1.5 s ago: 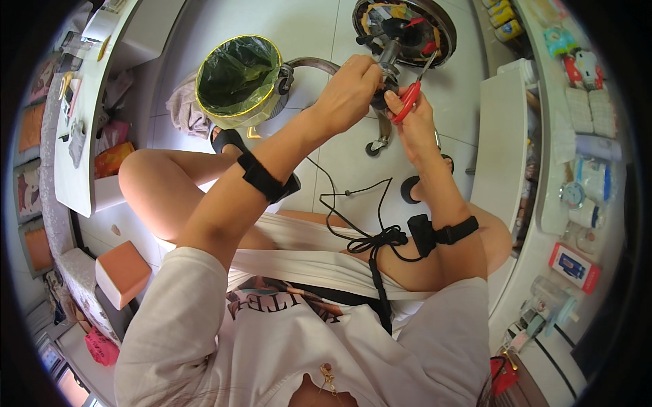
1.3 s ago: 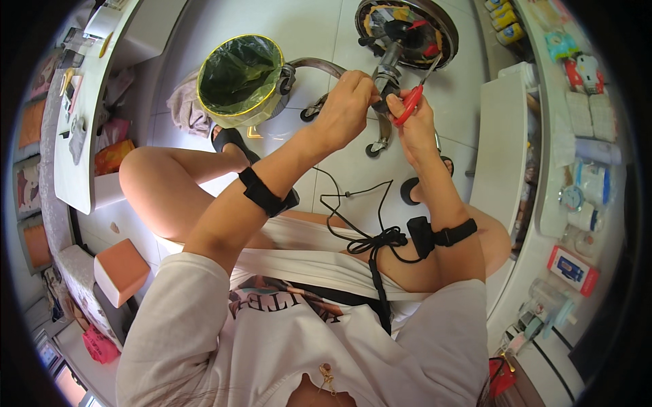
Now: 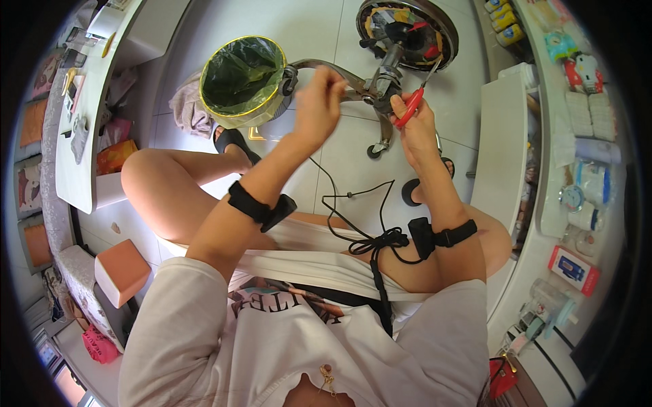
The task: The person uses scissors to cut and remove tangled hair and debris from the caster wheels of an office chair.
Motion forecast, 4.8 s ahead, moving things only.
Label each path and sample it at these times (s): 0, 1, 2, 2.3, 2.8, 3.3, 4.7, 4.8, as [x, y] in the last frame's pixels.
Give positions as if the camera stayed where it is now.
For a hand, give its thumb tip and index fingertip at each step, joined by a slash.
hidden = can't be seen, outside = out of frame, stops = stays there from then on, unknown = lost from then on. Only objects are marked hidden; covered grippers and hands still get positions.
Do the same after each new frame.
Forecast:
left hand: [340, 83]/[337, 84] [245, 62]/[232, 63] [376, 93]/[371, 96] [382, 83]/[382, 83] [378, 98]/[386, 93] [370, 99]/[376, 94] [378, 102]/[371, 103] [377, 103]/[370, 103]

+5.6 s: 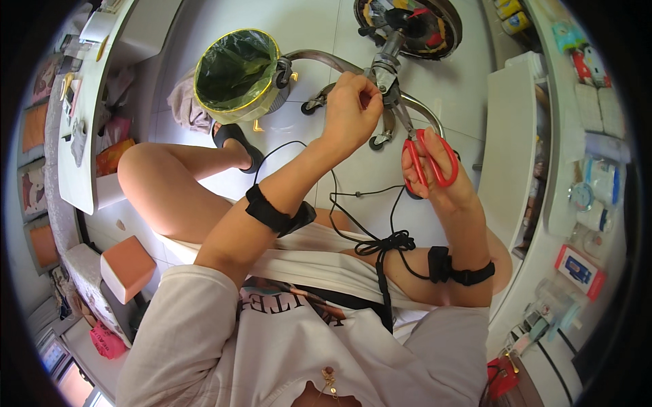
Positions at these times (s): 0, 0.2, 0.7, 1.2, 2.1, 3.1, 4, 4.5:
red-handled scissors: [418, 144] [416, 144] [405, 143] [411, 140] [419, 132] [454, 93] [437, 94] [417, 102]
left hand: [379, 97]/[374, 96] [380, 97]/[376, 96] [380, 101]/[376, 100] [380, 102]/[378, 99] [254, 53]/[248, 61] [325, 67]/[323, 69] [376, 86]/[385, 92] [377, 89]/[377, 86]
right hand: [431, 127]/[412, 164] [429, 124]/[409, 163] [394, 151]/[398, 164] [401, 148]/[414, 162] [407, 141]/[423, 152] [424, 108]/[439, 110] [409, 103]/[419, 102] [406, 101]/[404, 120]

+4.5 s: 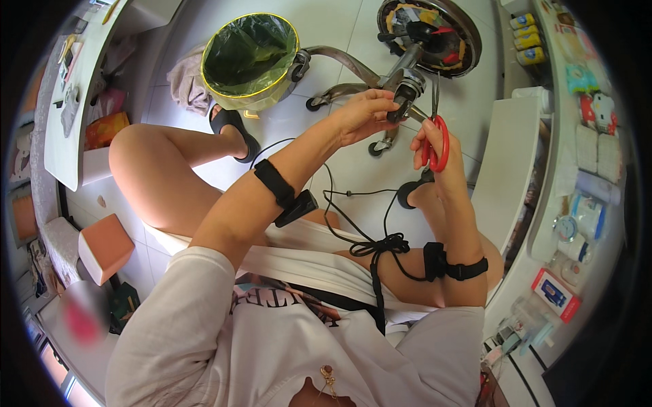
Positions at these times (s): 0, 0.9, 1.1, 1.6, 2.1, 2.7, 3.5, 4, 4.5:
red-handled scissors: [436, 123] [453, 117] [446, 114] [428, 102] [457, 110] [434, 153] [432, 159] stops
left hand: [396, 101]/[395, 98] [396, 87]/[406, 118] [397, 87]/[408, 118] [397, 90]/[406, 119] [394, 88]/[406, 122] [393, 87]/[402, 121] [393, 86]/[396, 120] [397, 89]/[404, 116] [394, 87]/[405, 118]
right hand: [427, 121]/[420, 138] [422, 121]/[437, 115] [421, 118]/[437, 108] [417, 110]/[430, 102] [429, 107]/[439, 111] [451, 132]/[422, 171] [448, 138]/[425, 179] [438, 138]/[418, 171] [447, 139]/[417, 172]

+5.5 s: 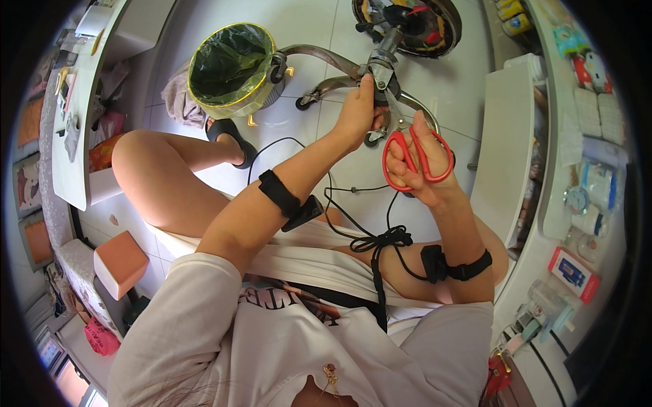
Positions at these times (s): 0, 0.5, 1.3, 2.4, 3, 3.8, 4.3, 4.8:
red-handled scissors: [409, 136] [423, 120] [414, 138] [413, 115] [406, 137] [413, 129] [433, 112] [425, 96]
right hand: [426, 112]/[401, 156] [433, 99]/[410, 133] [427, 113]/[407, 158] [421, 99]/[396, 131] [423, 115]/[398, 156] [421, 109]/[408, 148] [433, 98]/[416, 122] [394, 103]/[403, 93]

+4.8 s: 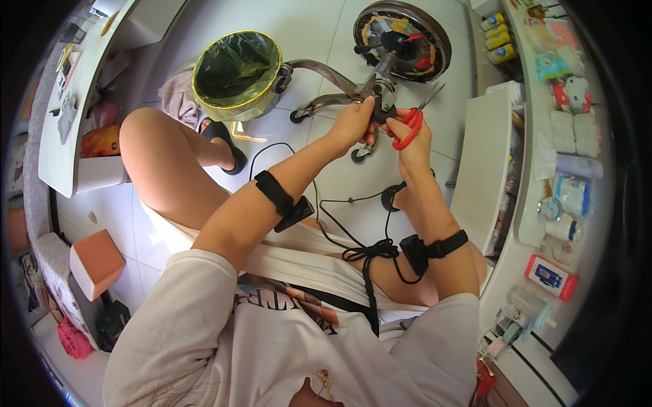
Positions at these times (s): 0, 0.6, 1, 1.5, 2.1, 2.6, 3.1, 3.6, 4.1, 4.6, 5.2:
red-handled scissors: [417, 115] [415, 114] [419, 109] [414, 109] [414, 108] [415, 107] [415, 108] [413, 108] [414, 109] [415, 111] [410, 100]
left hand: [370, 96]/[374, 125] [378, 113]/[375, 101] [374, 108]/[374, 105] [373, 111]/[374, 107] [371, 106]/[370, 103] [367, 101]/[363, 97] [371, 103]/[370, 101] [369, 103]/[368, 100] [370, 98]/[369, 97] [374, 101]/[374, 98] [373, 101]/[377, 98]
right hand: [390, 120]/[397, 111] [394, 117]/[397, 111] [395, 109]/[401, 109] [390, 110]/[396, 110] [389, 108]/[396, 108] [389, 109]/[395, 108] [389, 110]/[396, 110] [389, 110]/[395, 110] [389, 111]/[395, 110] [390, 112]/[395, 111] [386, 107]/[390, 99]

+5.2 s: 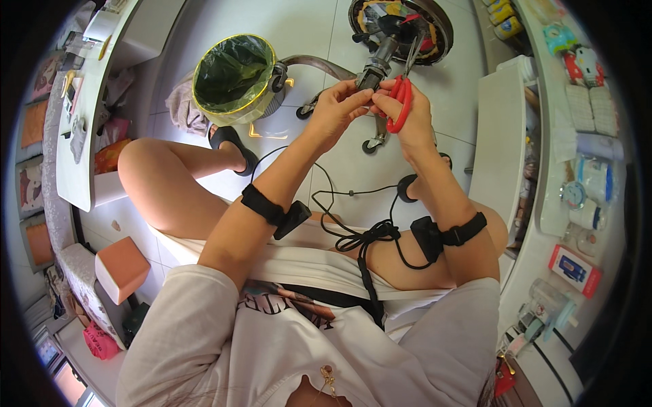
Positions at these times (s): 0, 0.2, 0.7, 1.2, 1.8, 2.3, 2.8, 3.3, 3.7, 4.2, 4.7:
red-handled scissors: [404, 84] [405, 84] [410, 86] [413, 89] [410, 91] [424, 92] [408, 137] [408, 132] [424, 120] [416, 96] [417, 97]
left hand: [365, 90]/[371, 86] [362, 87]/[370, 91] [364, 93]/[357, 82] [379, 105]/[359, 77] [377, 108]/[360, 74] [382, 113]/[358, 71] [381, 113]/[356, 74] [376, 112]/[365, 84] [368, 99]/[365, 82] [370, 96]/[374, 87] [368, 95]/[371, 90]
right hand: [378, 95]/[383, 86] [380, 95]/[385, 86] [384, 93]/[388, 87] [387, 87]/[390, 92] [380, 98]/[389, 95] [395, 95]/[401, 101] [396, 149]/[422, 153] [399, 146]/[421, 134] [407, 130]/[419, 126] [396, 108]/[403, 102] [395, 108]/[401, 105]

